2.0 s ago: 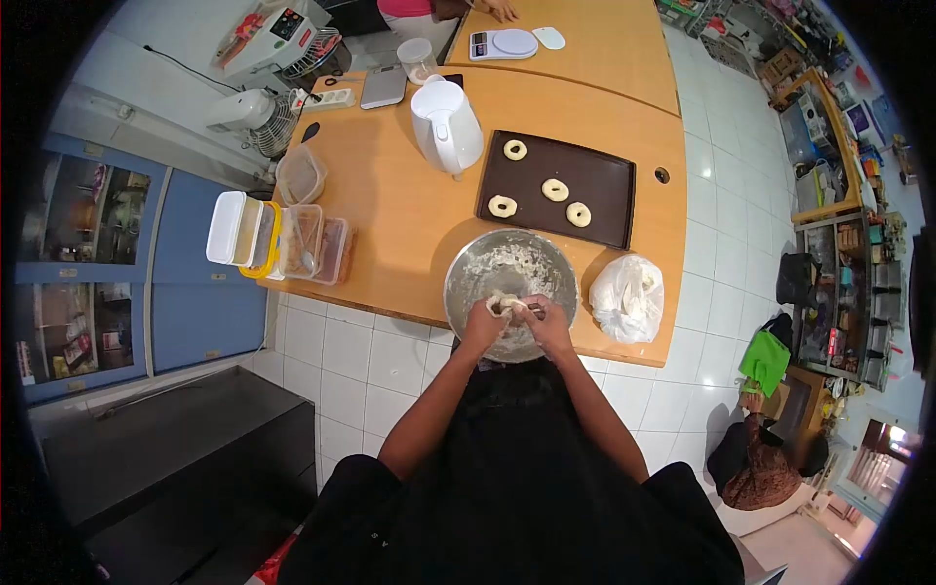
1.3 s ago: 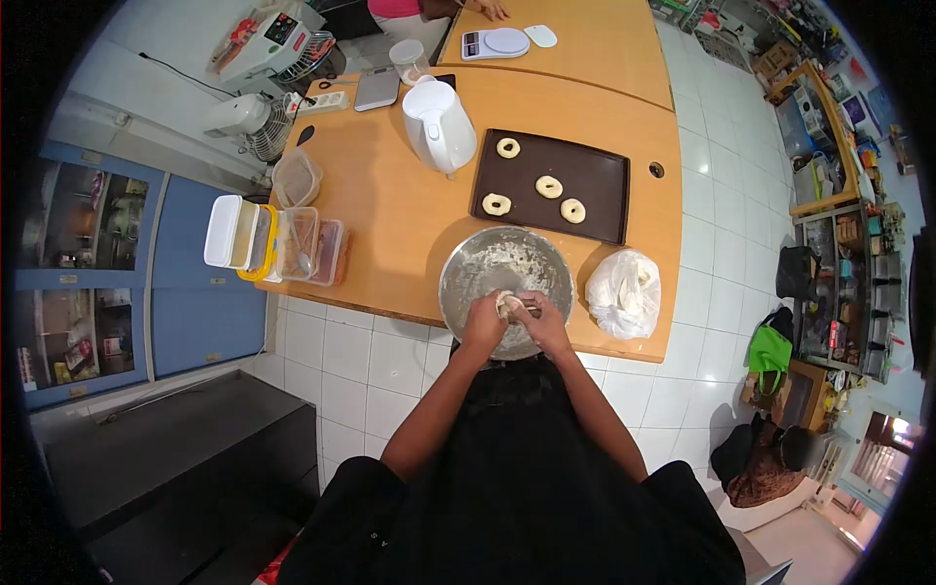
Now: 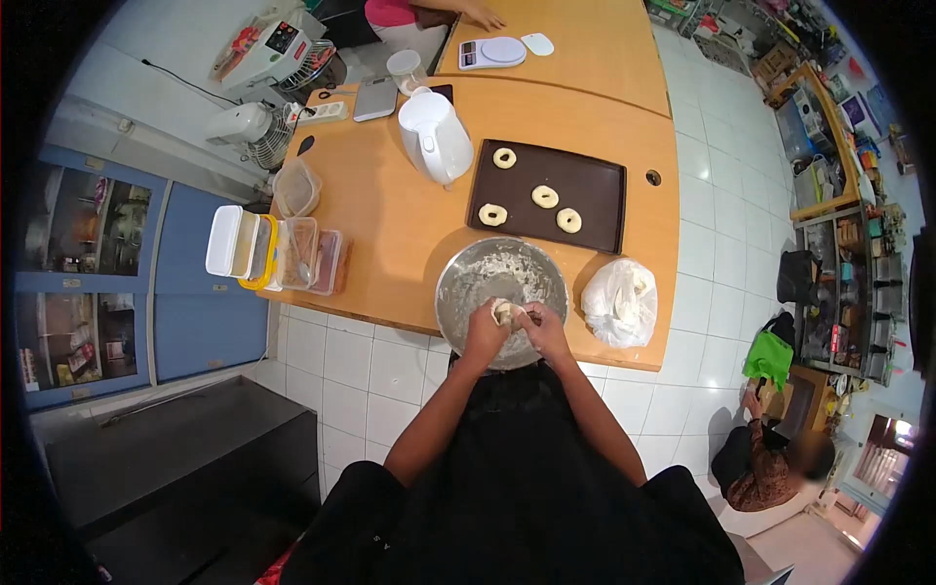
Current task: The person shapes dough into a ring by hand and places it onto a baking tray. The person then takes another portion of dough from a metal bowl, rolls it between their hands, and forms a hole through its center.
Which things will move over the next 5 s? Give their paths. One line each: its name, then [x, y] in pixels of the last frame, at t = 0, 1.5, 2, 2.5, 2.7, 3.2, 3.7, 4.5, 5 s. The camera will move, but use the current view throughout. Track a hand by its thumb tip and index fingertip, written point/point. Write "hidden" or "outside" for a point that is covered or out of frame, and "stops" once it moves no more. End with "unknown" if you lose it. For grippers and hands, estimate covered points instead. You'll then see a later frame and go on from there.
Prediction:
left hand: [508, 319]/[506, 305] [495, 324]/[497, 307] [503, 317]/[496, 296] [499, 324]/[499, 304] [491, 318]/[489, 296] [497, 323]/[492, 305] [492, 329]/[494, 308] [494, 319]/[490, 305] [496, 326]/[499, 308]

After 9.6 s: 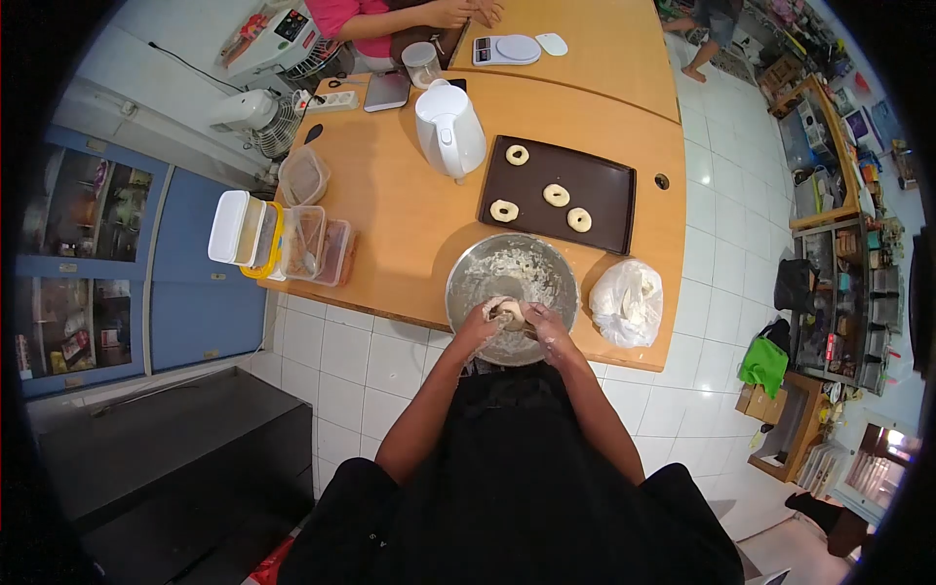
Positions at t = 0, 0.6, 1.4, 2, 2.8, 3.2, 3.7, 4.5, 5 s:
right hand: [524, 305]/[517, 305] [517, 321]/[521, 308] [516, 322]/[518, 311] [519, 322]/[523, 309] [517, 322]/[520, 311] [521, 319]/[525, 309] [515, 322]/[516, 303] [514, 325]/[512, 313] [526, 311]/[518, 311]

